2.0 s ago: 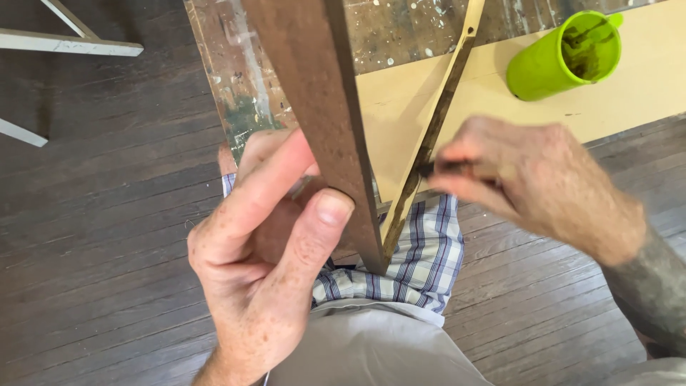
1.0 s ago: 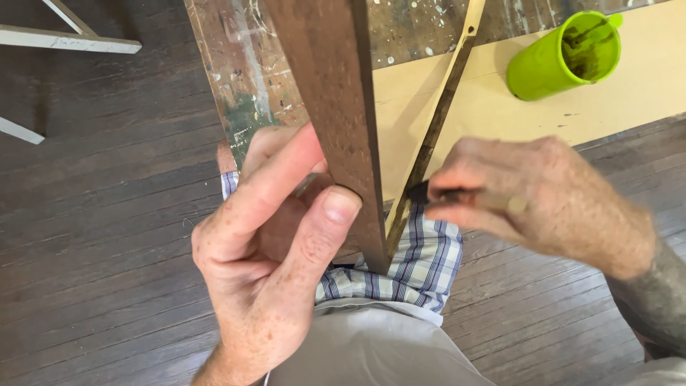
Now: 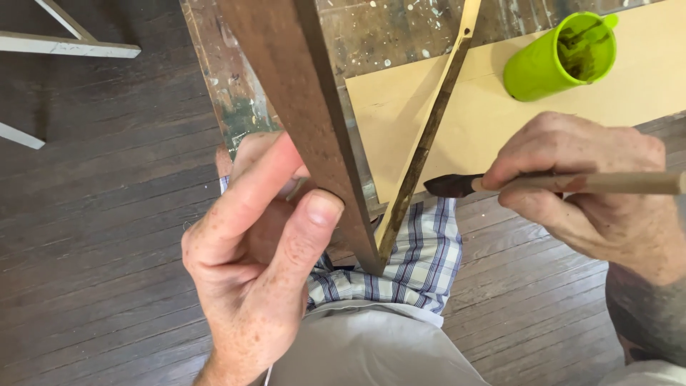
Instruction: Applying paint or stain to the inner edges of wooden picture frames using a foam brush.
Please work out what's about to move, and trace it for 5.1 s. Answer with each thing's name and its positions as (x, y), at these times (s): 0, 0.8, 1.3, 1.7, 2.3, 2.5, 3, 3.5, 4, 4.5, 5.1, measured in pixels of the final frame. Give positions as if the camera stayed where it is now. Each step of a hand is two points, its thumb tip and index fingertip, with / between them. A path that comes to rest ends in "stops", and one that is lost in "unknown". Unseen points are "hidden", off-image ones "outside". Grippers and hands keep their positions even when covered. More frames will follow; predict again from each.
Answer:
large wooden picture frame: (324, 145) (319, 147) (307, 144) (267, 140) (206, 155) (204, 155) (202, 156) (205, 154) (207, 153) (258, 184) (329, 214)
black foam brush with wooden handle: (525, 184) (458, 188) (458, 185) (553, 142) (399, 239) (425, 196) (441, 175) (443, 171) (497, 62) (565, 140) (517, 134)
left hand: (325, 211)/(292, 145) (327, 215)/(284, 139) (322, 213)/(279, 138) (284, 200)/(240, 130) (192, 154)/(156, 93) (194, 157)/(159, 98) (193, 158)/(160, 102) (190, 157)/(163, 104) (196, 157)/(167, 104) (270, 208)/(241, 141) (369, 268)/(349, 220)
right hand: (494, 189)/(487, 176) (439, 211)/(433, 180) (445, 194)/(441, 177) (538, 144)/(516, 142) (375, 258)/(373, 257) (395, 222)/(394, 216) (405, 202)/(410, 191) (411, 192)/(417, 184) (466, 85)/(464, 78) (533, 188)/(512, 164) (522, 127)/(497, 132)

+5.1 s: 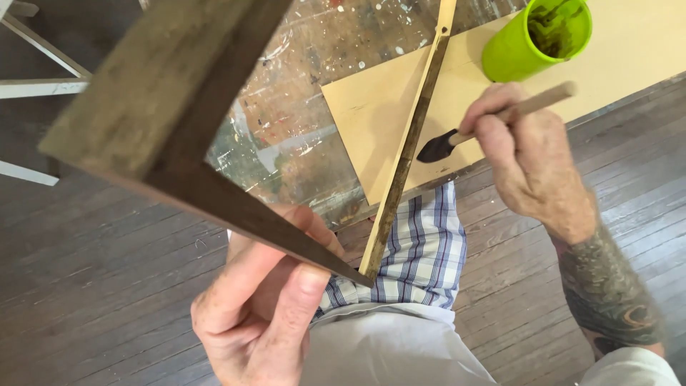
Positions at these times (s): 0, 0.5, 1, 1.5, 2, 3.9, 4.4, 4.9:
large wooden picture frame: (273, 231) (277, 232) (276, 234) (247, 218) (181, 191) hidden (297, 316) (336, 267)
black foam brush with wooden handle: (488, 123) (473, 122) (450, 133) (526, 119) (418, 172) hidden hidden (604, 123)
left hand: (322, 279)/(290, 236) (321, 280)/(294, 233) (323, 280)/(294, 236) (281, 258)/(238, 200) (168, 197)/(134, 146) (181, 290)/(188, 275) (286, 332)/(281, 302) (317, 286)/(322, 258)
right hand: (490, 116)/(468, 123) (458, 126)/(445, 135) (444, 134)/(437, 139) (521, 111)/(522, 103) (401, 191)/(403, 180) unknown

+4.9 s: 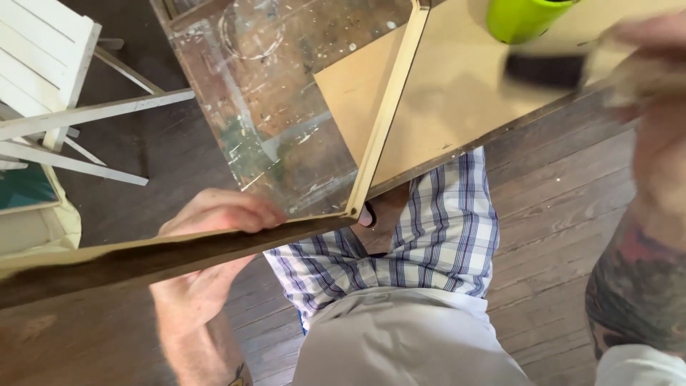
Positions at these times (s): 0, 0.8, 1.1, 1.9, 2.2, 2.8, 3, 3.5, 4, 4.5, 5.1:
large wooden picture frame: (268, 236) (278, 233) (278, 223) (282, 224) (283, 225) (281, 223) (282, 224) (279, 225) (253, 200) (250, 200) (261, 222)
black foam brush with wooden handle: (595, 73) (389, 163) (378, 172) (381, 169) (368, 176) (373, 172) (366, 179) (401, 156) (407, 231) (446, 232) (436, 171)
left hand: (241, 250)/(260, 229) (251, 231)/(265, 228) (251, 218)/(265, 227) (247, 224)/(261, 228) (246, 223)/(263, 229) (247, 225)/(261, 229) (245, 224)/(263, 229) (240, 234)/(245, 226) (204, 194)/(177, 164) (212, 197)/(184, 166) (261, 230)/(242, 204)
right hand: outside/(625, 34) (380, 176)/(371, 179) (367, 183)/(361, 190) (371, 182)/(370, 189) (358, 191)/(356, 194) (363, 188)/(361, 192) (356, 195)/(351, 195) (388, 171)/(386, 177) (387, 244)/(410, 261) (427, 251)/(434, 247) (411, 184)/(413, 181)

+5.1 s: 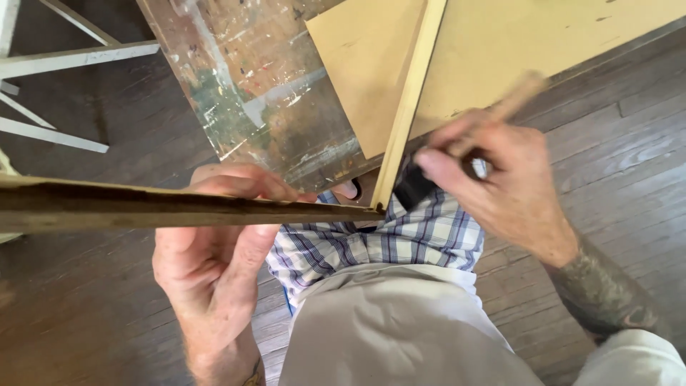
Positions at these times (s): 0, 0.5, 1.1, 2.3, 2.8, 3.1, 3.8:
black foam brush with wooden handle: (461, 147) (391, 155) (395, 147) (451, 166) (436, 194) (415, 200) (418, 171)
left hand: (268, 220)/(244, 189) (274, 224)/(261, 201) (277, 224)/(265, 197) (274, 226)/(267, 203) (275, 227)/(260, 203) stops
right hand: (433, 161)/(432, 158) (376, 180)/(386, 171) (381, 172)/(396, 169) (418, 174)/(425, 163) (399, 205)/(410, 194) (386, 210)/(398, 193) (383, 179)/(410, 176)

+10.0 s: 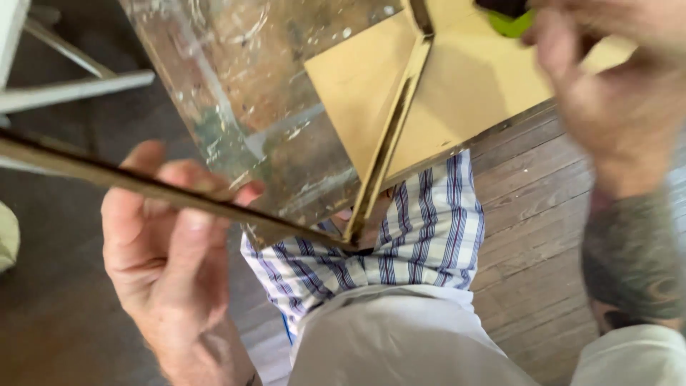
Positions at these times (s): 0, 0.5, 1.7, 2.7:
large wooden picture frame: (220, 207) (193, 202) (195, 204) (197, 211)
black foam brush with wooden handle: (541, 9) (454, 60) (448, 61) (501, 53)
left hand: (200, 218)/(140, 160) (158, 198)/(99, 145) (172, 204)/(119, 156) (183, 219)/(129, 167)
right hand: (543, 16)/(534, 8) (437, 84)/(432, 75) (417, 82)/(426, 68) (455, 84)/(457, 66)

